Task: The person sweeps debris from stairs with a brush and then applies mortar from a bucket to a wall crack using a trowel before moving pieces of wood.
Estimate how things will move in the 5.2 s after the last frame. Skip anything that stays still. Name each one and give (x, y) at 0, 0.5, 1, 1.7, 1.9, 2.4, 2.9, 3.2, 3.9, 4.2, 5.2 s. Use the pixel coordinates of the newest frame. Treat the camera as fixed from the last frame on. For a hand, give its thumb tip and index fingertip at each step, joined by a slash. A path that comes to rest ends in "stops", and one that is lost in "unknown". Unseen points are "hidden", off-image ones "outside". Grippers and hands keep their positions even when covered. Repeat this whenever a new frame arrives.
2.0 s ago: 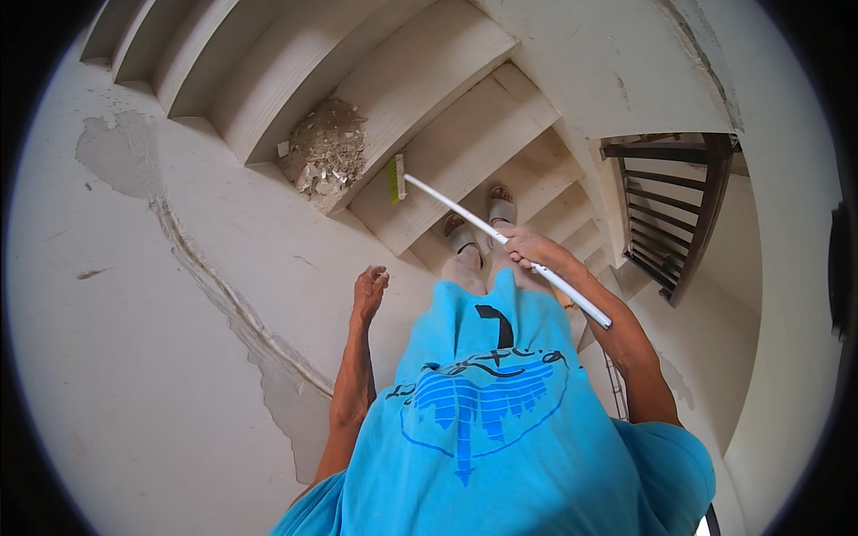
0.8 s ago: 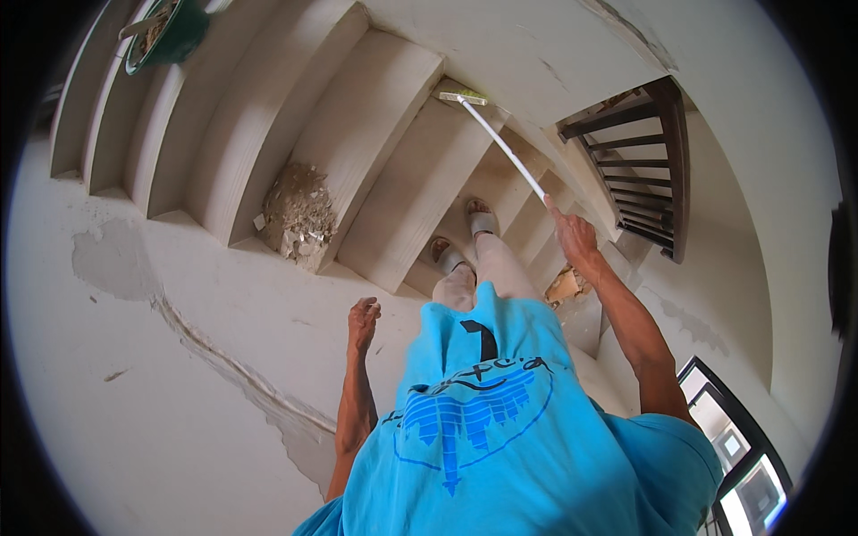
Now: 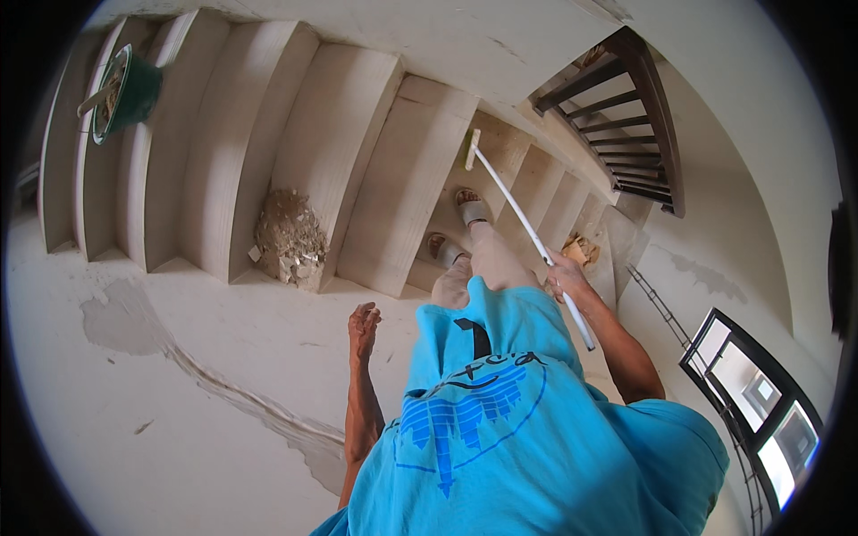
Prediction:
white-handled brush with green bristles: (519, 214) (545, 205) (512, 213) (520, 179) (526, 167) (559, 185) (516, 167) (524, 178) (522, 166) (517, 180) (549, 206)
right hand: (551, 272)/(544, 247) (561, 247)/(557, 230) (537, 258)/(532, 238) (576, 255)/(564, 231) (585, 236)/(570, 214) (601, 259)/(597, 247) (543, 226)/(543, 220) (569, 229)/(563, 219) (548, 212)/(547, 228) (548, 225)/(552, 235) (574, 262)/(567, 241)

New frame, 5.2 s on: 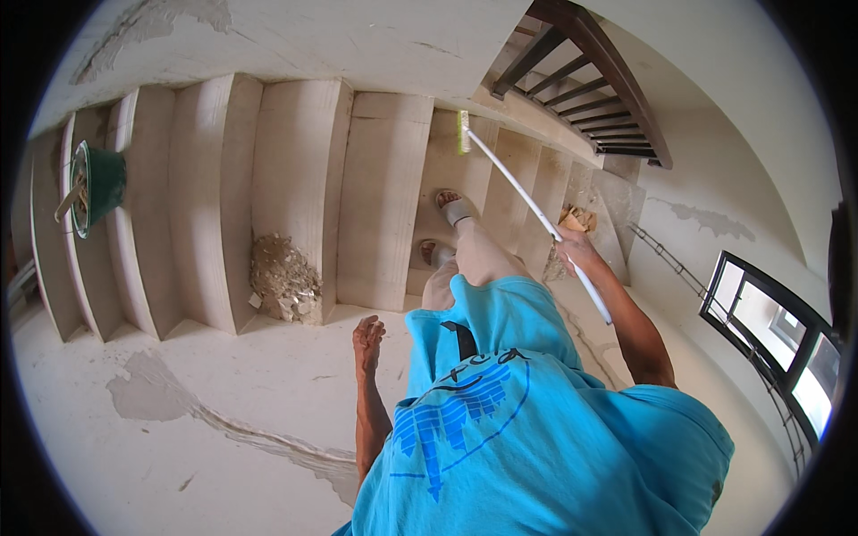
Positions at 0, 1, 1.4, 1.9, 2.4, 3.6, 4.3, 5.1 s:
white-handled brush with green bristles: (523, 196) (510, 195) (519, 197) (464, 175) (489, 194) (510, 184) (519, 190) (482, 183)
right hand: (560, 247)/(549, 226) (534, 236)/(529, 224) (543, 235)/(531, 229) (462, 193)/(466, 198) (506, 226)/(502, 222) (522, 221)/(519, 204) (529, 228)/(525, 214) (491, 212)/(487, 201)

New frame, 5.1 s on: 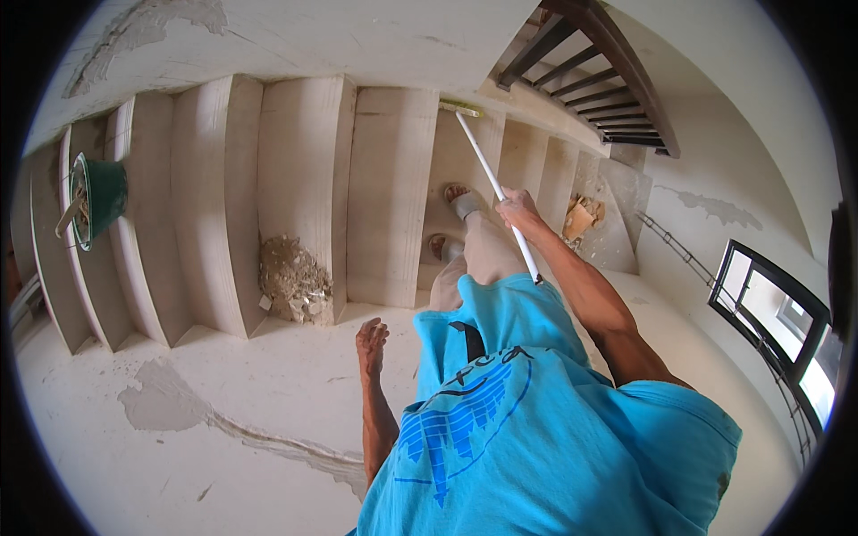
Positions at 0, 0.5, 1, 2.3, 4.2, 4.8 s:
white-handled brush with green bristles: (491, 177) (495, 177) (499, 184) (504, 187) (588, 204) (511, 169)
right hand: (501, 206)/(497, 195) (508, 207)/(503, 192) (520, 213)/(513, 196) (532, 220)/(518, 216) (593, 228)/(587, 225) (572, 223)/(557, 200)

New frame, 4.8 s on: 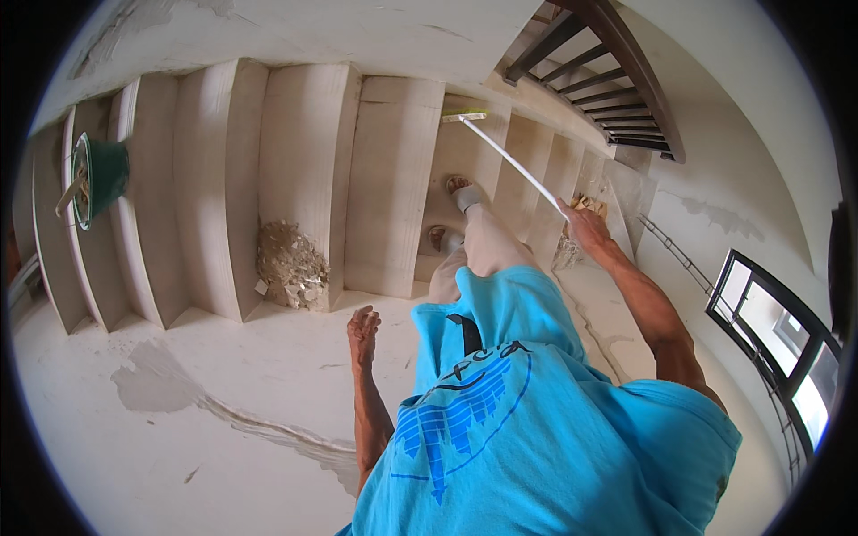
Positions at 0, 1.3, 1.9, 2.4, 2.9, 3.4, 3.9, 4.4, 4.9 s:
white-handled brush with green bristles: (515, 163) (533, 153) (503, 157) (516, 189) (579, 229) (494, 165) (486, 195) (534, 222) (512, 186)
left hand: (375, 314)/(373, 307) (378, 319)/(376, 313) (385, 317)/(383, 311) (388, 319)/(386, 313) (397, 329)/(396, 323) (382, 321)/(381, 314) (383, 318)/(383, 312) (380, 316)/(379, 310) (400, 314)/(398, 308)
right hand: (573, 222)/(560, 197) (574, 207)/(573, 197) (548, 203)/(553, 200) (581, 235)/(571, 214) (642, 277)/(631, 263) (545, 204)/(553, 206) (542, 238)/(537, 224) (593, 262)/(588, 249) (613, 253)/(589, 223)

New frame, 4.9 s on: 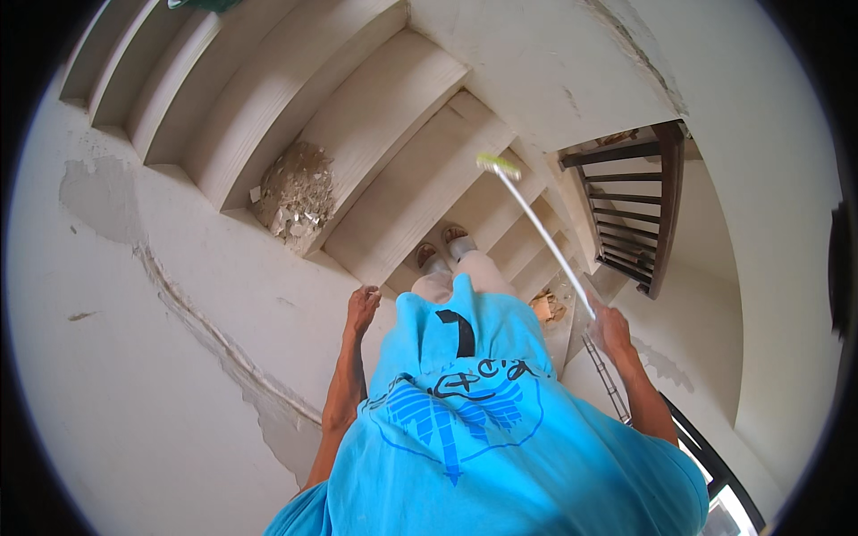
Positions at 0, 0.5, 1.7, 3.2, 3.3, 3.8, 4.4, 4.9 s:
white-handled brush with green bristles: (543, 234) (510, 251) (477, 265) (451, 241) (438, 216) (473, 253) (498, 296) (471, 252)
left hand: (378, 294)/(376, 289) (371, 300)/(370, 296) (479, 349)/(479, 348) (520, 355)/(520, 349) (523, 352)/(524, 346) (518, 357)/(517, 352) (530, 355)/(534, 353) (483, 336)/(481, 331)
right hand: (596, 322)/(588, 291) (589, 326)/(574, 299) (523, 224)/(496, 231) (503, 208)/(469, 219) (495, 197)/(461, 204) (504, 232)/(484, 243) (502, 277)/(494, 286) (498, 230)/(477, 245)

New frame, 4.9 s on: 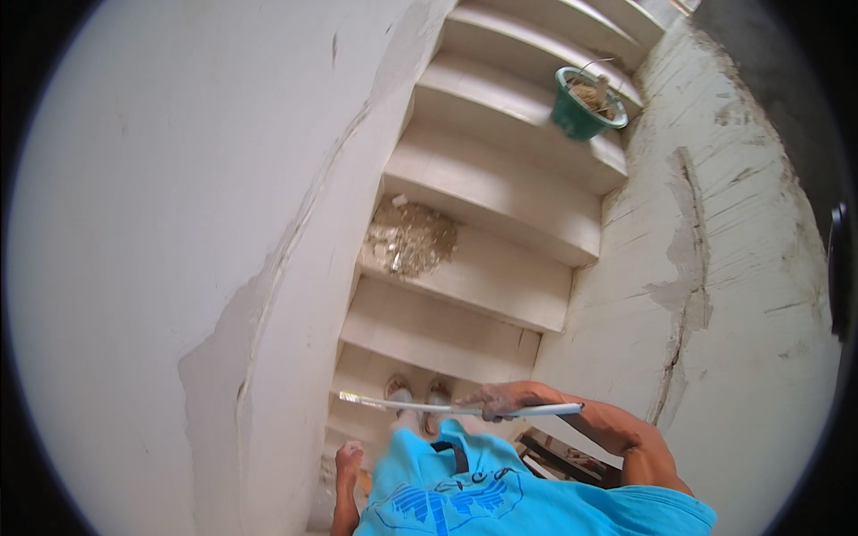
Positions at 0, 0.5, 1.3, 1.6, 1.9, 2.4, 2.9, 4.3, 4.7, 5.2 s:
white-handled brush with green bristles: (442, 409) (504, 384) (555, 367) (568, 372) (571, 374) (559, 367) stops
left hand: (360, 450)/(362, 446) (360, 424)/(360, 421) (337, 426)/(338, 430) (335, 434)/(337, 434) (331, 425)/(333, 423) (329, 422)/(331, 420) (338, 410)/(338, 401) (239, 54)/(200, 15) (230, 67)/(186, 28) (220, 69)/(193, 22)
right hand: (491, 420)/(464, 412) (538, 413)/(533, 424) (567, 360)/(569, 359) (605, 365)/(600, 369) (616, 371)/(609, 375) (593, 379)/(590, 382) (486, 427)/(486, 427) (580, 92)/(588, 90) (584, 76)/(588, 83) (597, 82)/(594, 85)

